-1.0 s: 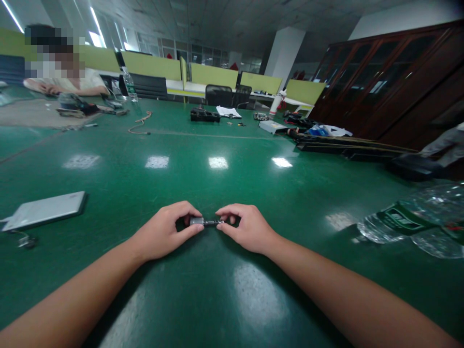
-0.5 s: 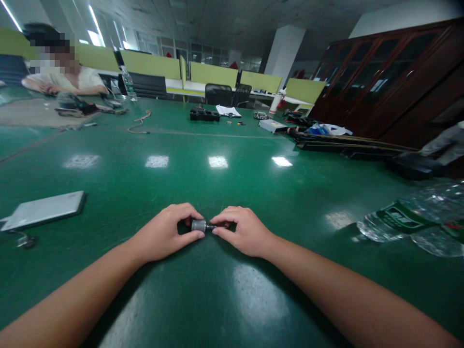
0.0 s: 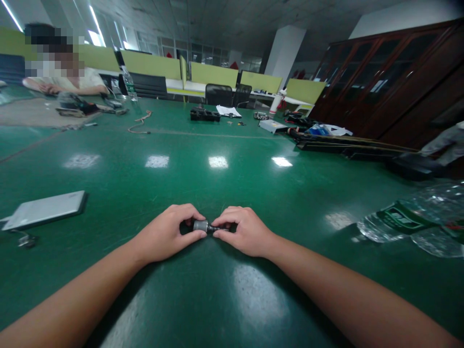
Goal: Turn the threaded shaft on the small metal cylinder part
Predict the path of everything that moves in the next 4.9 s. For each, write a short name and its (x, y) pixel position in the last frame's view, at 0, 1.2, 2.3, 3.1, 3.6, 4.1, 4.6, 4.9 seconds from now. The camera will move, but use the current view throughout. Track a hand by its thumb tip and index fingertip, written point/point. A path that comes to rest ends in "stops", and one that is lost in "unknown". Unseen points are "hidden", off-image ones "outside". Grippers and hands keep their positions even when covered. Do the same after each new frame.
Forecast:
right hand: (215, 234)/(211, 228) (221, 232)/(221, 228) (220, 229)/(215, 221) (213, 236)/(208, 230) (215, 236)/(210, 231) (217, 236)/(213, 231) (218, 234)/(216, 230) (222, 229)/(220, 226)

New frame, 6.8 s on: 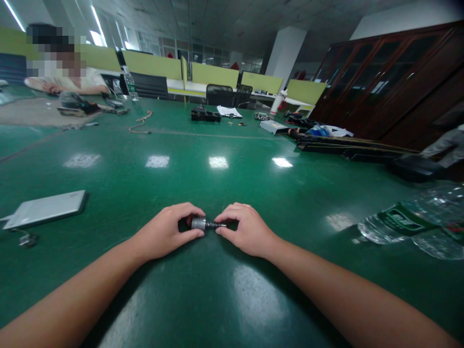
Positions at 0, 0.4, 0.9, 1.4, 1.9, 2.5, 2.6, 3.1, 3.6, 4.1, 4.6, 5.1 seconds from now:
left hand: (203, 232)/(205, 221) (203, 236)/(206, 225) (206, 236)/(207, 226) (206, 235)/(206, 225) (205, 234)/(207, 225) (206, 233)/(207, 224) (206, 233)/(207, 224) (206, 233)/(207, 224) (205, 226)/(206, 220) (204, 220)/(204, 214) (203, 223)/(204, 216) (205, 230)/(207, 223)
right hand: (218, 230)/(214, 225) (214, 233)/(211, 227) (214, 234)/(211, 230) (216, 234)/(212, 230) (215, 235)/(215, 229) (217, 234)/(216, 229) (217, 234)/(216, 229) (217, 233)/(217, 229) (220, 229)/(219, 226) (228, 221)/(226, 220) (222, 222)/(221, 221) (217, 232)/(212, 225)

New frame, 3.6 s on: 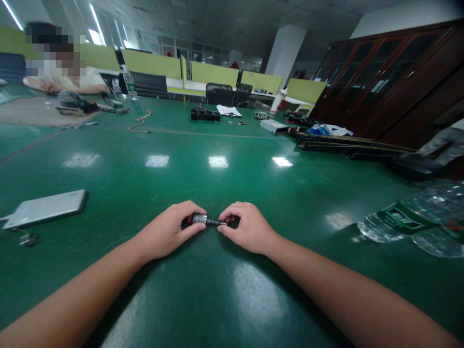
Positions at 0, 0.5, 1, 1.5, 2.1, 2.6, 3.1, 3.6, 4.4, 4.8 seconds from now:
right hand: (220, 228)/(219, 225) (228, 220)/(227, 219) (222, 221)/(221, 220) (217, 231)/(212, 224) (216, 232)/(213, 228) (219, 232)/(216, 228) (217, 232)/(218, 228) (228, 220)/(227, 218) (219, 231)/(213, 224) (216, 234)/(211, 228)

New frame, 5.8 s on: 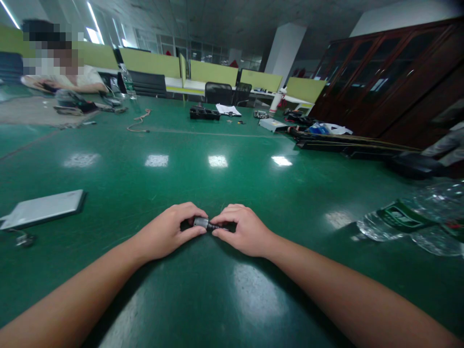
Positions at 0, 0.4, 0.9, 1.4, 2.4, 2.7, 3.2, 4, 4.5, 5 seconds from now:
left hand: (206, 230)/(208, 223) (206, 230)/(208, 222) (206, 230)/(208, 223) (205, 229)/(207, 222) (203, 220)/(203, 216) (203, 221)/(203, 216) (204, 231)/(207, 221) stops
right hand: (213, 233)/(210, 227) (216, 233)/(211, 227) (218, 233)/(213, 228) (217, 232)/(216, 227) (229, 222)/(226, 221) (228, 223)/(225, 221) (217, 232)/(212, 225) (214, 234)/(210, 229) (217, 233)/(213, 228) (215, 234)/(215, 229)

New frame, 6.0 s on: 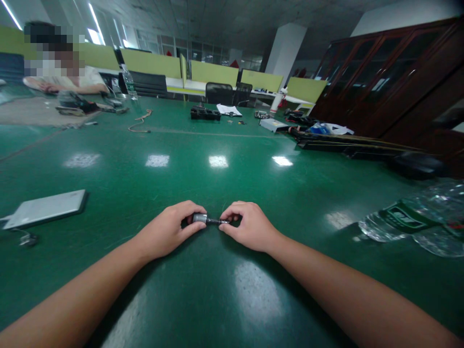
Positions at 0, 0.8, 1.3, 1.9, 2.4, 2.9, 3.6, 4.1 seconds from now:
left hand: (205, 224)/(207, 218) (205, 223)/(205, 215) (205, 227)/(207, 218) (207, 234)/(209, 223) (208, 233)/(209, 223) (208, 233)/(208, 224) (207, 231)/(209, 223) (207, 224)/(208, 219)
right hand: (222, 227)/(221, 223) (228, 222)/(226, 219) (223, 230)/(215, 222) (218, 233)/(212, 227) (217, 233)/(213, 227) (218, 233)/(213, 228) (217, 233)/(217, 228) (224, 227)/(223, 224)

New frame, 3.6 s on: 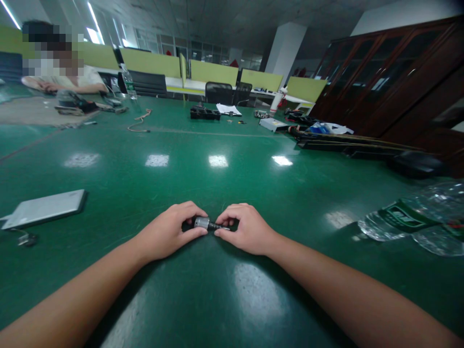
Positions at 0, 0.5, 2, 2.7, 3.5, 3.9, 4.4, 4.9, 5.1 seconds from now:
right hand: (217, 232)/(217, 228) (224, 226)/(223, 223) (222, 228)/(216, 224) (216, 233)/(212, 227) stops

